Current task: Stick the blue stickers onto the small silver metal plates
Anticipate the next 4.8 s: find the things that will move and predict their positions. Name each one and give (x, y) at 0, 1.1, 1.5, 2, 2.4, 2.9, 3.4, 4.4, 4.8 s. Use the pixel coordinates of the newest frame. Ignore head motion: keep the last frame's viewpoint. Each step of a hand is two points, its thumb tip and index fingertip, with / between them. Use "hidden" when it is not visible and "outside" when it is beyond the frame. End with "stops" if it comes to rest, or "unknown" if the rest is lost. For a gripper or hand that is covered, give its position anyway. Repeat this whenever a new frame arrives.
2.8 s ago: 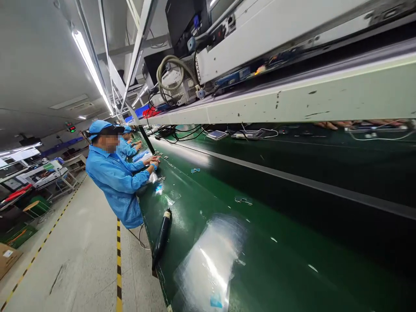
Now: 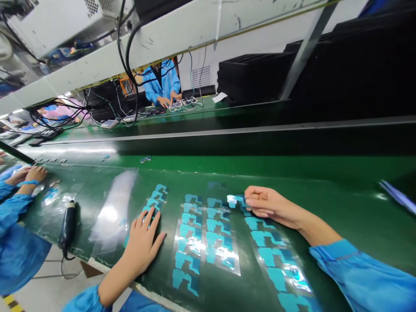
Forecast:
blue sticker: (236, 201) (272, 185) (243, 177) (237, 165) (235, 163) (233, 168) (230, 168) (222, 172) (230, 173)
left hand: (162, 230)/(161, 213) (195, 286)/(197, 242) (204, 266)/(207, 229) (211, 266)/(211, 230) (204, 262)/(216, 236) (216, 248)/(227, 222) (232, 239)/(234, 212) (234, 242)/(237, 216) (234, 244)/(236, 216)
right hand: (245, 201)/(248, 201) (276, 181)/(285, 189) (257, 186)/(262, 190) (249, 173)/(249, 177) (246, 168)/(246, 175) (243, 171)/(246, 175) (241, 171)/(243, 177) (229, 176)/(234, 180) (235, 175)/(238, 179)

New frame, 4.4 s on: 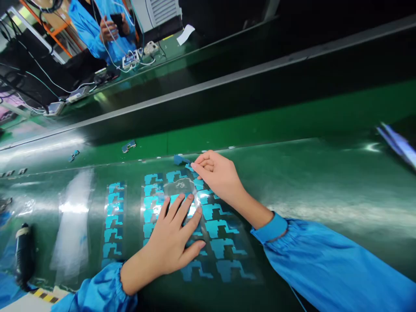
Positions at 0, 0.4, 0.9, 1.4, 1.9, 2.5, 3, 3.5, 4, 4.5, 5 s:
blue sticker: (182, 161) (188, 164) (184, 162) (196, 149) (210, 147) (221, 154) (211, 159) (206, 162) stops
left hand: (201, 244)/(204, 211) (201, 247)/(202, 213) (200, 210)/(194, 181) (199, 214)/(193, 183) unknown
right hand: (190, 165)/(197, 167) (192, 167)/(199, 168) (193, 167)/(201, 167) (205, 161)/(209, 160) (218, 164)/(222, 158) (227, 166)/(227, 157) (224, 169)/(222, 157) (219, 175)/(220, 168) (219, 173)/(217, 167) (218, 172)/(217, 159) (219, 172)/(217, 166)

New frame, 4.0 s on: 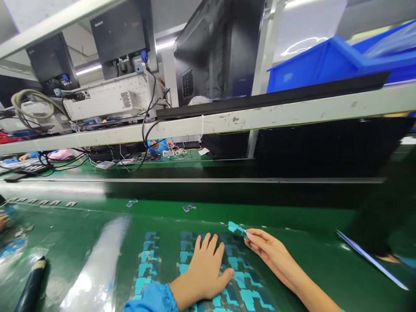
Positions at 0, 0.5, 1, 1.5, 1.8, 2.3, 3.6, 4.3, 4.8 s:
blue sticker: (236, 228) (236, 227) (236, 227) (235, 228) (235, 228) (236, 227) (248, 214) (296, 228) (320, 240)
right hand: (249, 235)/(246, 234) (249, 234)/(245, 228) (249, 235)/(245, 233) (248, 235)/(244, 233) (248, 235)/(244, 233) (248, 234)/(245, 233) (259, 222)/(257, 222) (309, 243)/(308, 245) (345, 254)/(335, 254)

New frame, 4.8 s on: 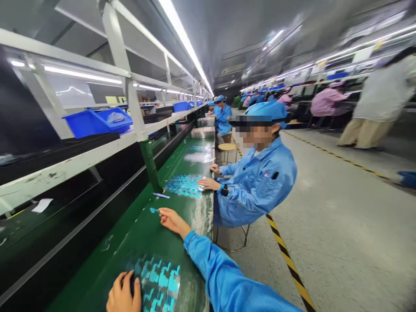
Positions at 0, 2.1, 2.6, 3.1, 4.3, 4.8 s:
blue sticker: (154, 211) (141, 206) (137, 207) (135, 210) (138, 215) (139, 215)
right hand: (161, 208)/(160, 211) (147, 206)/(147, 208) (143, 206)/(144, 208) (141, 208)/(142, 210) (143, 215)/(145, 215) (143, 216)/(146, 215)

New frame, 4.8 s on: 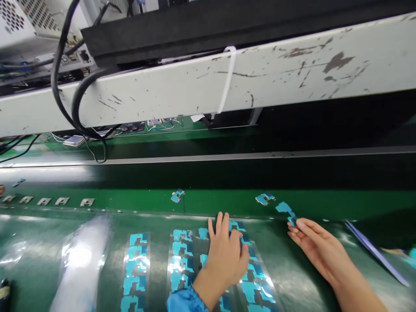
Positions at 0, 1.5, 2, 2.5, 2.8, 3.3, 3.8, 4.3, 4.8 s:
blue sticker: (285, 211) hidden hidden (304, 225) (303, 226) (334, 234) (312, 249) stops
small silver metal plate: (87, 202) (87, 202) (89, 215) (175, 220) (261, 225) (318, 243) (320, 246) stops
left hand: (240, 244)/(240, 239) (177, 201)/(175, 195) (96, 212)/(88, 209) unknown

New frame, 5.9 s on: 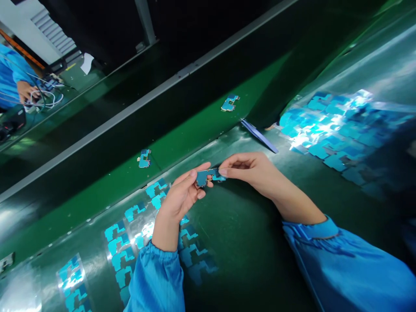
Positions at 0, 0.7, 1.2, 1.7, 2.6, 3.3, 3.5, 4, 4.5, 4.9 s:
blue sticker: (208, 177) (209, 177) (208, 176) (207, 176) (206, 176) (198, 164) (208, 131) hidden hidden hidden
small silver metal plate: (208, 178) (209, 177) (208, 177) (207, 177) (205, 176) (196, 165) (208, 133) (206, 119) (206, 119) hidden
left hand: (198, 171)/(208, 165) (198, 170)/(209, 166) (200, 170)/(211, 166) (200, 170)/(209, 166) (201, 168)/(209, 167) (192, 162)/(189, 161) (185, 161)/(188, 158) (194, 163)/(199, 162) (198, 164)/(189, 153) (202, 160)/(196, 153)
right hand: (219, 172)/(220, 172) (218, 171)/(220, 171) (218, 171)/(220, 172) (217, 171)/(219, 172) (212, 168)/(216, 164) (205, 170)/(209, 169) (217, 135)/(219, 146) (218, 123)/(221, 110) (210, 130)/(229, 94) (191, 133)/(197, 114)

